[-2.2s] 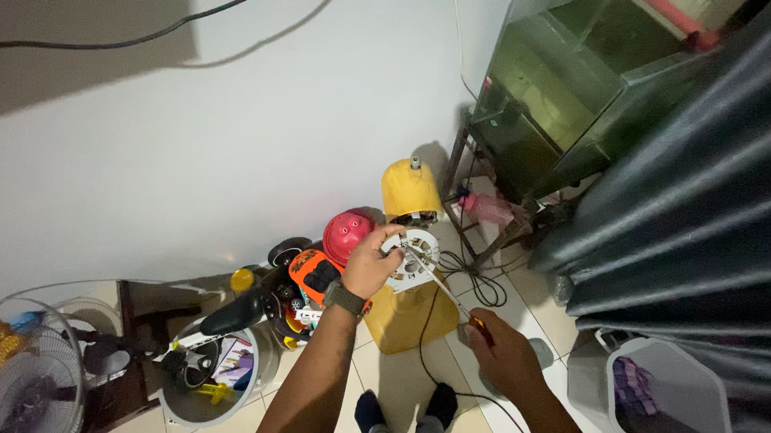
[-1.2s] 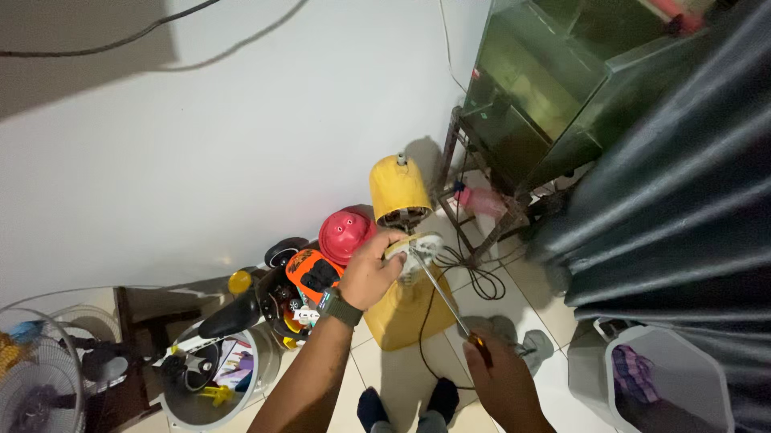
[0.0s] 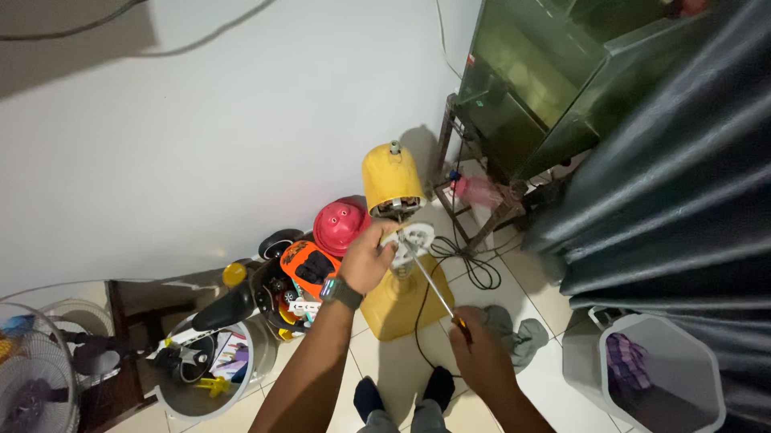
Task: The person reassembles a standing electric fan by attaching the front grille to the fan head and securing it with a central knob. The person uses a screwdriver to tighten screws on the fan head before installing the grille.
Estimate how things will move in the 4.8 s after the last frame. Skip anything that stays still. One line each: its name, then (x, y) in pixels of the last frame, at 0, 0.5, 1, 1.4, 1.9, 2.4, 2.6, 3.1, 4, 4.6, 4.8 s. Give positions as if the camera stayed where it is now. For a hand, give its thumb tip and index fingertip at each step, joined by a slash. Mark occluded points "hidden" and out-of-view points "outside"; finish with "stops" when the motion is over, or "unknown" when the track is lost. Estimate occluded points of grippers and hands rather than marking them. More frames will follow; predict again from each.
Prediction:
long screwdriver with amber handle: (438, 295) (437, 281) (431, 282) (436, 282) (435, 280) (435, 278) (435, 276) (433, 274) (425, 281) stops
round white motor cover plate: (408, 242) (414, 223) (410, 219) (408, 218) (409, 217) (409, 214) (410, 215) (413, 214) (407, 216) stops
left hand: (394, 245)/(394, 225) (394, 228)/(397, 211) (393, 228)/(394, 212) (392, 227)/(393, 210) (394, 226)/(393, 209) (395, 225)/(395, 206) (394, 222)/(388, 202) (394, 220)/(384, 199) (392, 221)/(385, 203) stops
right hand: (452, 330)/(455, 317) (445, 311)/(452, 298) (441, 316)/(444, 307) (445, 316)/(448, 305) (444, 310)/(450, 300) (443, 308)/(448, 296) (440, 307)/(446, 297) (440, 309)/(447, 297) (429, 312)/(434, 311) (425, 316)/(429, 312) (437, 307)/(422, 314)

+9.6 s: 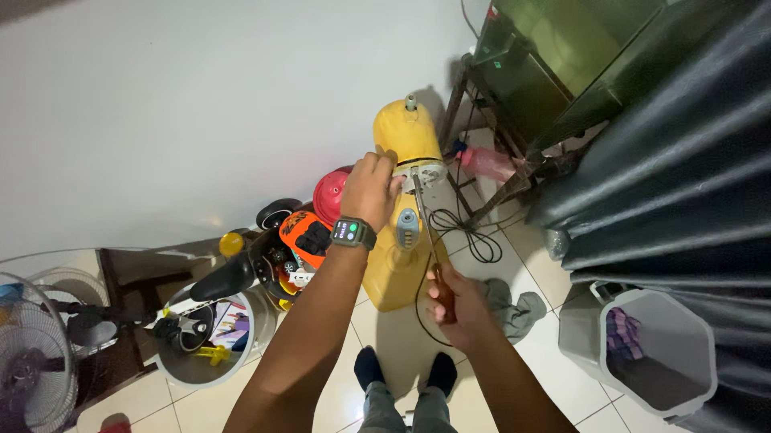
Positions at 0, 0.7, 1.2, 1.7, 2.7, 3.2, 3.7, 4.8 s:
long screwdriver with amber handle: (432, 250) (429, 249) (426, 242) (427, 238) (430, 247) (431, 247) (441, 262) (363, 404)
round white motor cover plate: (420, 174) (418, 173) (418, 174) (418, 173) (417, 173) (419, 174) (424, 177) (396, 252)
left hand: (401, 179)/(394, 155) (400, 180)/(394, 156) (400, 179)/(395, 154) (399, 179)/(395, 155) (399, 178)/(394, 154) (401, 180)/(396, 158) (400, 184)/(396, 162) (371, 396)/(385, 397)
right hand: (450, 267)/(433, 278) (439, 263)/(429, 267) (428, 270)/(429, 268) (434, 260)/(426, 268) (446, 256)/(431, 266) (448, 258)/(433, 267) (457, 277)/(443, 287) (401, 410)/(393, 401)

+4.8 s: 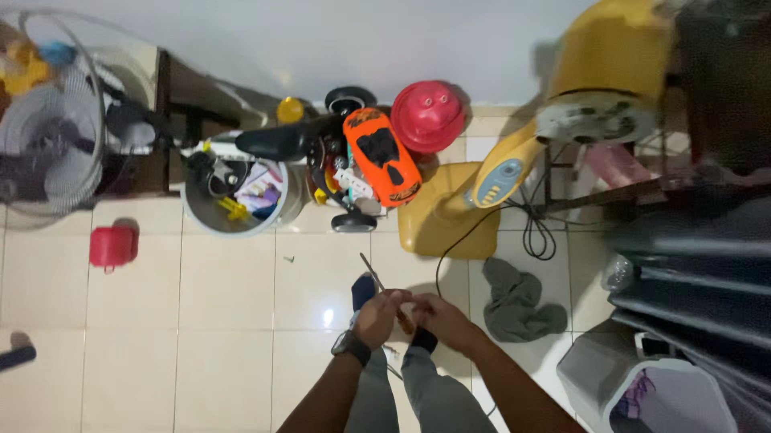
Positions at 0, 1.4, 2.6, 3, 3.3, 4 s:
long screwdriver with amber handle: (384, 292) (383, 280) (379, 249) (401, 232) (432, 224) (434, 147)
small metal screw: hidden hidden hidden (432, 236) (462, 235) (474, 151)
left hand: (397, 291)/(407, 297) (380, 294)/(381, 297) (385, 258)/(394, 260) (414, 243)/(421, 243) (450, 242)/(458, 235) (446, 159)/(456, 131)
right hand: (418, 315)/(412, 303) (396, 245)/(396, 234) (409, 247)/(409, 244) (443, 243)/(439, 237) (468, 244)/(469, 236) (479, 162)/(484, 158)

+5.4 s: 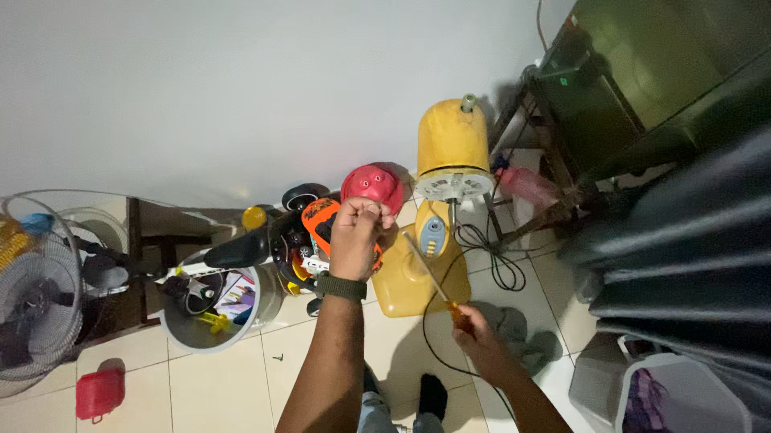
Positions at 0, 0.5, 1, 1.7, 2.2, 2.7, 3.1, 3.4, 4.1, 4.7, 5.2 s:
long screwdriver with amber handle: (438, 287) (457, 285) (459, 284) (433, 272) (427, 273) (429, 269) (431, 260) (430, 261) (424, 256) (429, 256) (430, 254)
small metal screw: hidden (418, 220) (415, 213) (418, 196) (417, 194) (419, 189) (425, 181) (425, 181) hidden hidden hidden
left hand: (373, 208)/(375, 209) (405, 213)/(411, 210) (407, 212)/(414, 212) (412, 202)/(419, 203) (411, 194)/(421, 198) (413, 191)/(423, 197) (419, 211)/(432, 211) (423, 210)/(429, 215) (425, 206)/(428, 211) (418, 182)/(409, 167) (425, 177)/(421, 160)
right hand: (456, 331)/(452, 312) (474, 329)/(475, 313) (473, 325)/(473, 307) (442, 316)/(432, 312) (428, 310)/(418, 309) (429, 308)/(420, 303) (428, 306)/(429, 298) (437, 297)/(423, 293) (420, 300)/(431, 286) (431, 294)/(425, 286) (414, 296)/(422, 286)

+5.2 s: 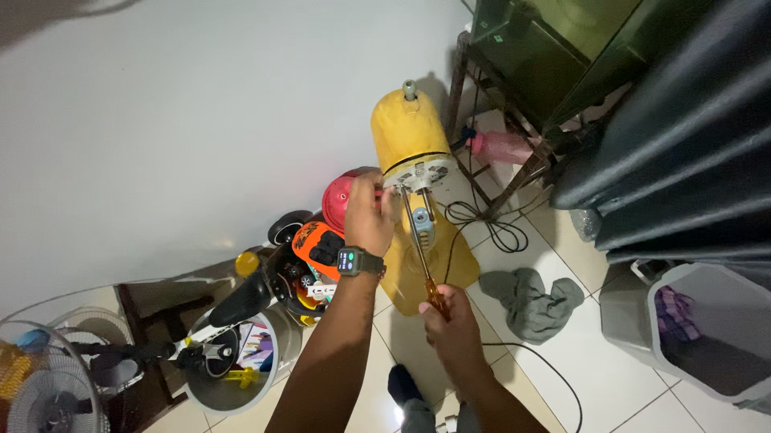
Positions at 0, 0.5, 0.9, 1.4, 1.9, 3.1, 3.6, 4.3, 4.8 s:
left hand: (390, 190)/(380, 176) (387, 190)/(378, 177) (389, 191)/(378, 177) (386, 188)/(376, 175) (385, 188)/(372, 176) (408, 214)/(414, 226) (403, 215)/(410, 219) (394, 205)/(386, 205) (383, 186)/(369, 176)
right hand: (421, 309)/(427, 296) (439, 294)/(428, 294) (430, 301)/(437, 288) (435, 294)/(446, 279) (444, 285)/(432, 283) (445, 292)/(434, 290) (447, 294)/(424, 291) (428, 304)/(439, 284) (430, 305)/(441, 284)

